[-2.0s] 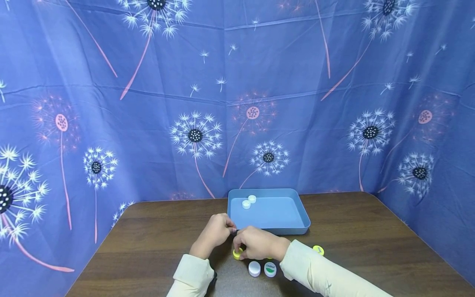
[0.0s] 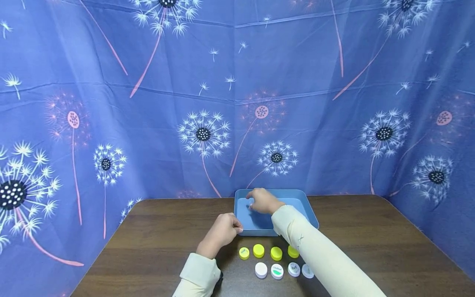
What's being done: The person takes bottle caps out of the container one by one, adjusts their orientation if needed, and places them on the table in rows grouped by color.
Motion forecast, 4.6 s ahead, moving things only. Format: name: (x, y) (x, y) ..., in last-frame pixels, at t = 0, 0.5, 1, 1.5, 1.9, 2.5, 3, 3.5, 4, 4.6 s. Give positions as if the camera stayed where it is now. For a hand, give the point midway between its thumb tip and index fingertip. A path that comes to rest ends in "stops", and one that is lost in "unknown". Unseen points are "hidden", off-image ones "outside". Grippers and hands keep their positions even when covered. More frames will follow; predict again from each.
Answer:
white bottle cap: hidden (252, 207) (252, 207) (248, 198) (250, 204) (250, 245) (246, 268) stops
right hand: (252, 205) (255, 210) (255, 210) (250, 198) (251, 207) (253, 251) (253, 274) (252, 276) (252, 277) (249, 269)

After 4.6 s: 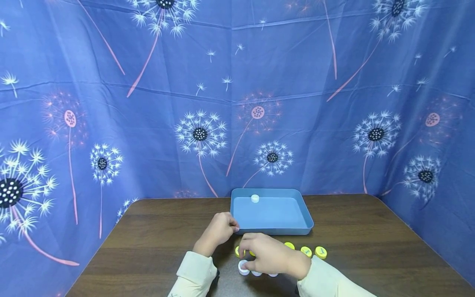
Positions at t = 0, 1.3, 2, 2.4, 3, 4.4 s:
right hand: (245, 266) (249, 188) (255, 201) (256, 205) (254, 207) (262, 193)

